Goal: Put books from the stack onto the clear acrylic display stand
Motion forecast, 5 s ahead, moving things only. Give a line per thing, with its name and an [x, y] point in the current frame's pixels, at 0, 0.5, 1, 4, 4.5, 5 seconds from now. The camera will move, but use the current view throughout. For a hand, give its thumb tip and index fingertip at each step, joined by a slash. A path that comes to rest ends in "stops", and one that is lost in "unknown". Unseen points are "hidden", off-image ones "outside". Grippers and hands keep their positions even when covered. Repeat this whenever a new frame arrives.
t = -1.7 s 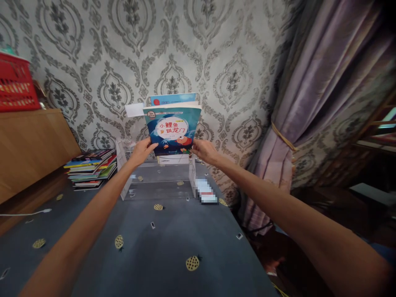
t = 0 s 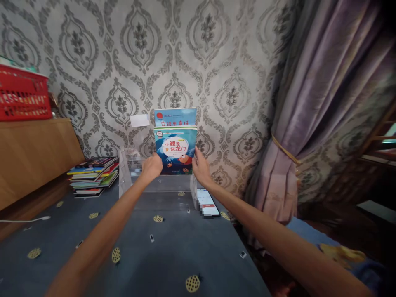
left hand: [159, 159]/[156, 159] [158, 160]/[157, 159] [155, 164]/[158, 159] [162, 138]/[163, 131] stops

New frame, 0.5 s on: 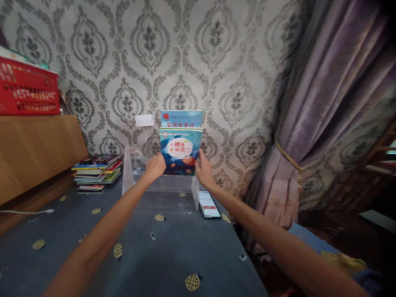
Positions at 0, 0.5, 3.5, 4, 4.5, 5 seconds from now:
left hand: [161, 159]/[160, 158] [158, 163]/[162, 158] [167, 138]/[168, 131] [167, 138]/[168, 132] [167, 138]/[166, 132] [148, 165]/[149, 155]

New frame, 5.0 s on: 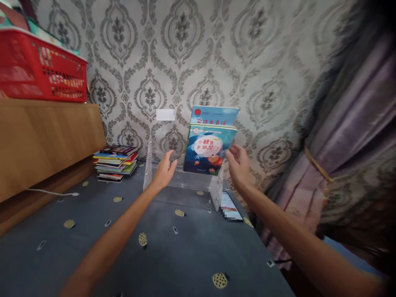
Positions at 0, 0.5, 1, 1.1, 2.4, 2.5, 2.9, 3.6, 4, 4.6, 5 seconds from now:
black and magenta book: [118, 150] [118, 150] [117, 150] [119, 150] [116, 153] [115, 153] [112, 160] [106, 203] [127, 249] [166, 268] [163, 271]
left hand: [175, 160]/[175, 151] [126, 168]/[128, 165] [132, 156]/[128, 151] [132, 156]/[127, 153] [114, 161]/[115, 161] [110, 163]/[113, 163] [105, 175]/[110, 174] [95, 228]/[110, 220] outside/[115, 284] outside outside
right hand: [225, 150]/[228, 144] [164, 230]/[159, 223] [163, 233]/[156, 233] [163, 233]/[157, 233] [161, 233]/[155, 237] [162, 233]/[155, 237] [161, 234]/[154, 238] [160, 236]/[153, 238] [161, 232]/[154, 232] [133, 257]/[131, 239] [172, 233]/[170, 220]

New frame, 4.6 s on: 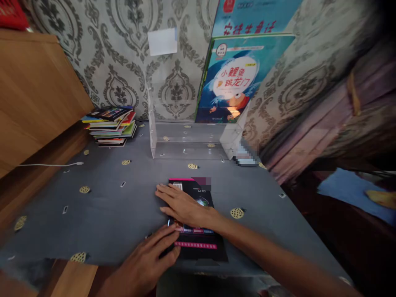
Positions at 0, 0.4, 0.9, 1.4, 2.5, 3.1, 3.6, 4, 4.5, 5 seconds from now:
black and magenta book: [195, 216] [191, 216] [192, 221] [194, 221] [183, 210] [193, 212] [197, 213] [197, 213] [191, 214] [186, 212]
left hand: [166, 255]/[179, 250] [163, 255]/[181, 248] [176, 266]/[183, 250] [180, 249]/[183, 237] [194, 188]/[193, 182] [226, 212]/[216, 190] [227, 209]/[219, 199] [227, 209]/[218, 199] [183, 224]/[181, 206] [172, 232]/[168, 211]
right hand: [159, 210]/[152, 195] [191, 185]/[186, 174] [206, 218]/[194, 201] [213, 276]/[195, 247] [213, 175]/[204, 171] [215, 176]/[207, 171] [215, 177]/[206, 173] [214, 177]/[206, 175] [210, 193]/[211, 201] [206, 206]/[200, 199]

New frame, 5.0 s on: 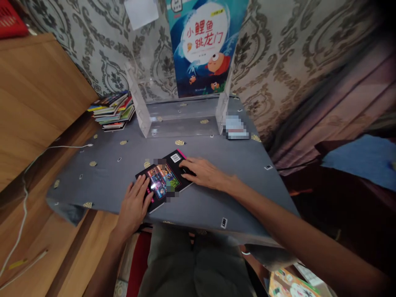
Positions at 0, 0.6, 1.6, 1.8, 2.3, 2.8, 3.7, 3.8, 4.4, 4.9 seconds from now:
black and magenta book: [165, 179] [168, 175] [167, 170] [167, 171] [169, 172] [164, 176] [161, 168] [160, 161] [168, 178] [171, 175]
left hand: [151, 192]/[151, 178] [156, 188]/[153, 176] [161, 195]/[163, 191] [161, 195]/[164, 191] [145, 174]/[147, 169] [144, 174]/[145, 170] [142, 175]/[149, 164] [139, 170]/[146, 161] [146, 168]/[152, 164] [151, 170]/[154, 160]
right hand: [183, 175]/[179, 169] [173, 180]/[167, 174] [174, 178]/[167, 178] [172, 181]/[167, 178] [173, 182]/[166, 178] [173, 184]/[164, 180] [189, 151]/[190, 149] [192, 148]/[194, 146] [183, 204]/[179, 201] [174, 157]/[170, 153]

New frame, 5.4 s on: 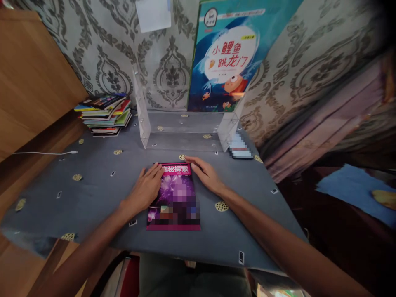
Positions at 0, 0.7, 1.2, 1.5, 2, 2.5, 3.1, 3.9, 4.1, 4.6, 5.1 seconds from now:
black and magenta book: [174, 194] [175, 192] [173, 197] [173, 197] [176, 196] [169, 191] [167, 191] [165, 192] [177, 191] stops
left hand: [159, 179]/[166, 170] [188, 213]/[202, 208] [196, 231]/[194, 215] [195, 231]/[197, 218] [195, 231]/[196, 221] [179, 223]/[186, 206] [189, 192]/[184, 187] [156, 182]/[152, 175] [160, 186]/[157, 181] [164, 178]/[163, 170] [162, 178]/[158, 169]
right hand: [190, 164]/[183, 158] [193, 163]/[184, 159] [184, 171]/[178, 164] [185, 195]/[178, 178] [194, 230]/[178, 187] [189, 209]/[182, 176] [201, 173]/[191, 167] [198, 183]/[189, 181] [196, 181]/[187, 173] [185, 186]/[180, 171] [184, 189]/[183, 172]

